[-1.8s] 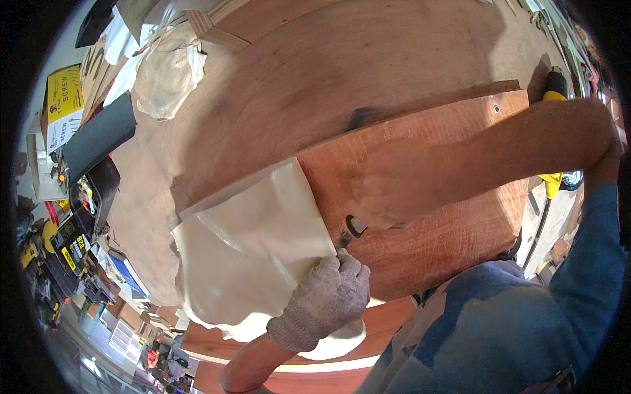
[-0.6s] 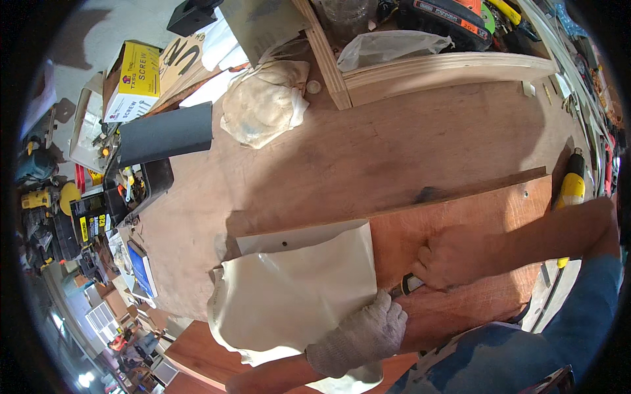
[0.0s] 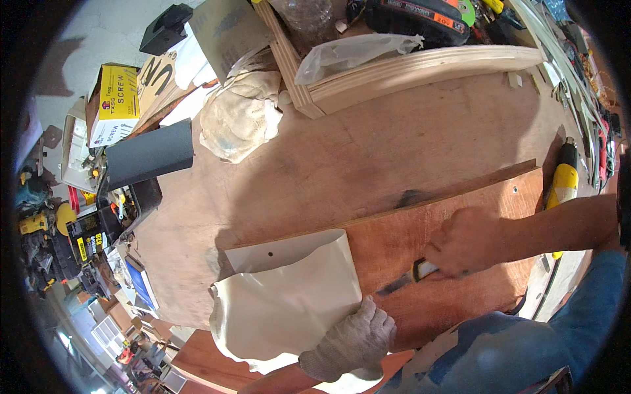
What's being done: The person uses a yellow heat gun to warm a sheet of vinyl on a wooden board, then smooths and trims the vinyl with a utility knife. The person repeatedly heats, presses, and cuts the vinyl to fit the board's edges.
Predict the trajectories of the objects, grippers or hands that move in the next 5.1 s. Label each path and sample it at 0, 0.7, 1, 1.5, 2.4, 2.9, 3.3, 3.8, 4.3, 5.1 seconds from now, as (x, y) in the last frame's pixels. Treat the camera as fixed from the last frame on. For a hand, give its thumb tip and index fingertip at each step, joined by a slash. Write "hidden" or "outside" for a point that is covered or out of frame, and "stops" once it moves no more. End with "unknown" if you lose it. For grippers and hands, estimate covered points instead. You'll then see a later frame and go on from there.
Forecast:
yellow and black utility knife: (419, 270) (388, 251) (403, 202) (471, 297) (496, 311) (437, 340) (393, 339) (379, 349) (413, 318) (357, 259)
cream vinyl sheet: (288, 303) (288, 307) (290, 309) (295, 316) (306, 322) (297, 318) (293, 311) (289, 273) (302, 305) (304, 339)
left hand: (384, 333)/(373, 330) (385, 333)/(373, 332) (387, 332)/(374, 334) (386, 304)/(367, 302) (377, 287)/(359, 278) (372, 288)/(358, 269) (370, 286)/(363, 271) (375, 273)/(369, 257) (364, 289)/(355, 280) (351, 312)/(344, 307)
right hand: (434, 270)/(444, 245) (412, 249)/(418, 222) (429, 219)/(437, 189) (474, 315)/(478, 293) (493, 327)/(497, 311) (426, 356)/(432, 340) (377, 354)/(382, 341) (357, 360)/(372, 347) (404, 331)/(416, 313) (365, 273)/(357, 264)

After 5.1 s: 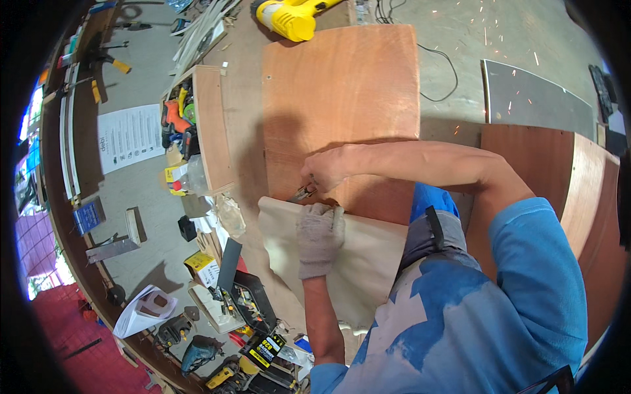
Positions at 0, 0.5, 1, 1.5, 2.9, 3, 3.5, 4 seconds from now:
yellow and black utility knife: (305, 190) (391, 208) (435, 196) (285, 192) (411, 222) (410, 223) (421, 227) (340, 191)
cream vinyl sheet: (340, 258) (336, 259) (332, 263) (334, 260) (325, 259) (327, 261) stops
left hand: (341, 213)/(337, 216) (334, 211)/(331, 216) (333, 216)/(333, 218) (330, 217)/(330, 218) (345, 197)/(344, 190) (347, 199)/(349, 197) (344, 215)/(342, 212) (345, 221)/(341, 217)
right hand: (321, 189)/(319, 190) (411, 206)/(399, 205) (452, 197)/(433, 192) (296, 189)/(299, 189) (435, 225)/(423, 224) (434, 225)/(419, 224) (443, 231)/(429, 225) (360, 191)/(364, 189)

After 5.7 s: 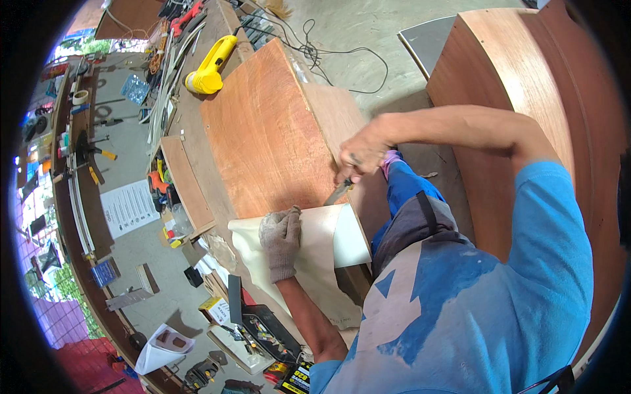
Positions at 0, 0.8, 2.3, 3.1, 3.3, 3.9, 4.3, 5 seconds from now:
yellow and black utility knife: (344, 186) (396, 166) (400, 180) (304, 196) (341, 194) (347, 154) (299, 246) (290, 182)
left hand: (296, 216)/(297, 214) (298, 220)/(299, 218) (299, 228)/(301, 221) (299, 230)/(300, 220) (298, 231)/(300, 221) (294, 226)/(296, 218) (284, 224)/(287, 210) (299, 226)/(296, 219)
right hand: (359, 178)/(347, 187) (414, 165)/(395, 168) (404, 170)/(380, 177) (312, 190)/(304, 200) (357, 187)/(339, 197) (365, 173)/(358, 166) (315, 265)/(313, 241) (302, 186)/(296, 180)

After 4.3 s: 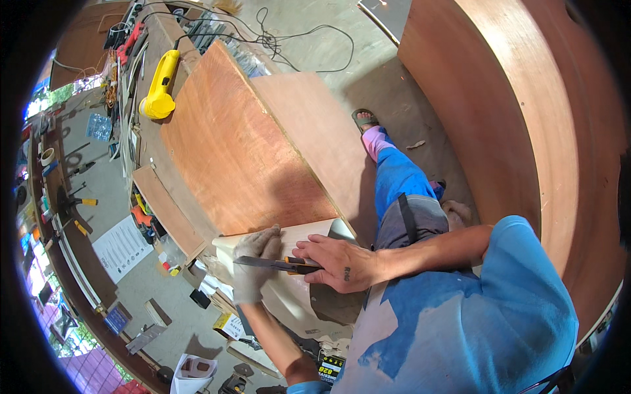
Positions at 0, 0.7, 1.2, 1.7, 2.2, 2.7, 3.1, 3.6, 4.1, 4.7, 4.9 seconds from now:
yellow and black utility knife: (288, 265) (266, 194) (255, 221) (316, 206) (359, 198) (322, 172) (249, 227) (378, 185) (404, 142) (282, 82) (257, 119)
cream vinyl sheet: (288, 281) (302, 279) (298, 268) (302, 270) (302, 272) (304, 275) (302, 270) (299, 271) (287, 263) (290, 279) (291, 276)
left hand: (271, 239)/(270, 224) (287, 237)/(282, 230) (286, 237)/(279, 226) (283, 238)/(279, 227) (277, 240)/(275, 229) (280, 239)/(278, 228) (283, 238)/(275, 226) (278, 229)/(276, 222) (270, 198)/(269, 202) (295, 207)/(295, 219) (291, 201)/(293, 213)
right hand: (308, 281)/(301, 255) (279, 196)/(273, 190) (264, 211)/(266, 206) (327, 194)/(320, 191) (385, 183)/(356, 180) (350, 172)/(331, 161) (261, 218)/(260, 210) (395, 174)/(384, 170) (412, 161)/(402, 138) (278, 83)/(282, 88) (259, 114)/(260, 117)

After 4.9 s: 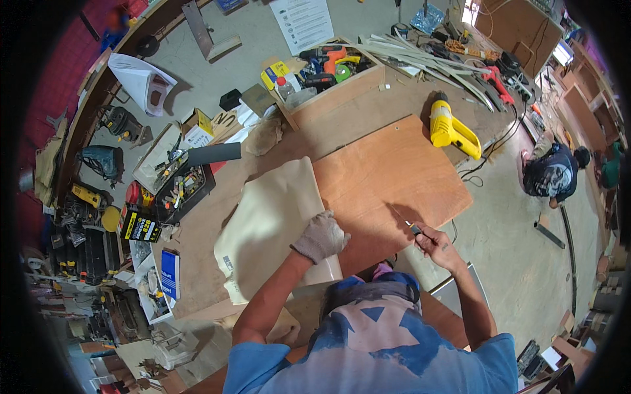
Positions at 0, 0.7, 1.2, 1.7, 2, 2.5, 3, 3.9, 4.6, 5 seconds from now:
yellow and black utility knife: (414, 229) (317, 180) (296, 182) (349, 188) (329, 210) (318, 133) (339, 209) (354, 154) (329, 202) (331, 165)
left hand: (345, 237)/(332, 235) (328, 226)/(320, 211) (323, 205)/(302, 212) (313, 213)/(298, 216) (312, 210)/(294, 211) (312, 214)/(294, 222) (309, 215)/(291, 222) (300, 203)/(284, 217) (291, 210)/(277, 221) (289, 216)/(277, 228)
right hand: (419, 236)/(414, 227) (316, 197)/(315, 191) (302, 199)/(298, 182) (355, 193)/(347, 178) (339, 214)/(337, 201) (329, 144)/(334, 136) (347, 210)/(346, 198) (362, 159)/(351, 151) (345, 187)/(327, 192) (345, 157)/(328, 155)

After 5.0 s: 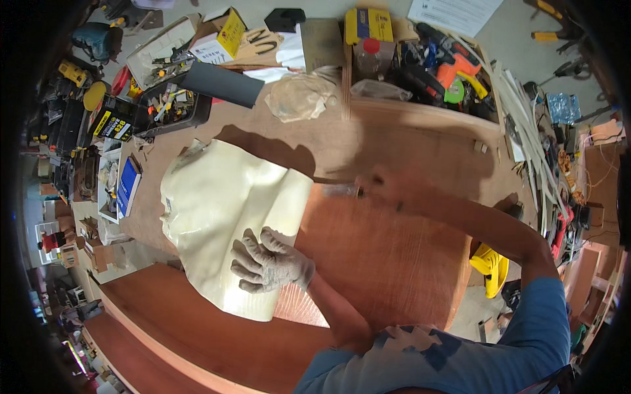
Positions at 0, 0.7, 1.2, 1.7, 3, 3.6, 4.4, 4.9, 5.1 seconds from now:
yellow and black utility knife: (355, 191) (341, 176) (314, 248) (365, 145) (317, 204) (397, 232) (434, 278) (430, 282) (428, 290)
left hand: (265, 232)/(245, 234) (262, 233)/(242, 234) (262, 229)/(244, 234) (259, 229)/(242, 234) (255, 231)/(240, 233) (255, 232)/(241, 241) (278, 216)/(242, 217) (279, 220)/(231, 208) unknown
right hand: (377, 195)/(361, 177) (359, 187)/(348, 170) (339, 247)/(326, 236) (373, 170)/(372, 154) (342, 209)/(319, 200) (401, 249)/(396, 218) (434, 283)/(427, 286) (431, 291)/(426, 277) (428, 297)/(423, 286)

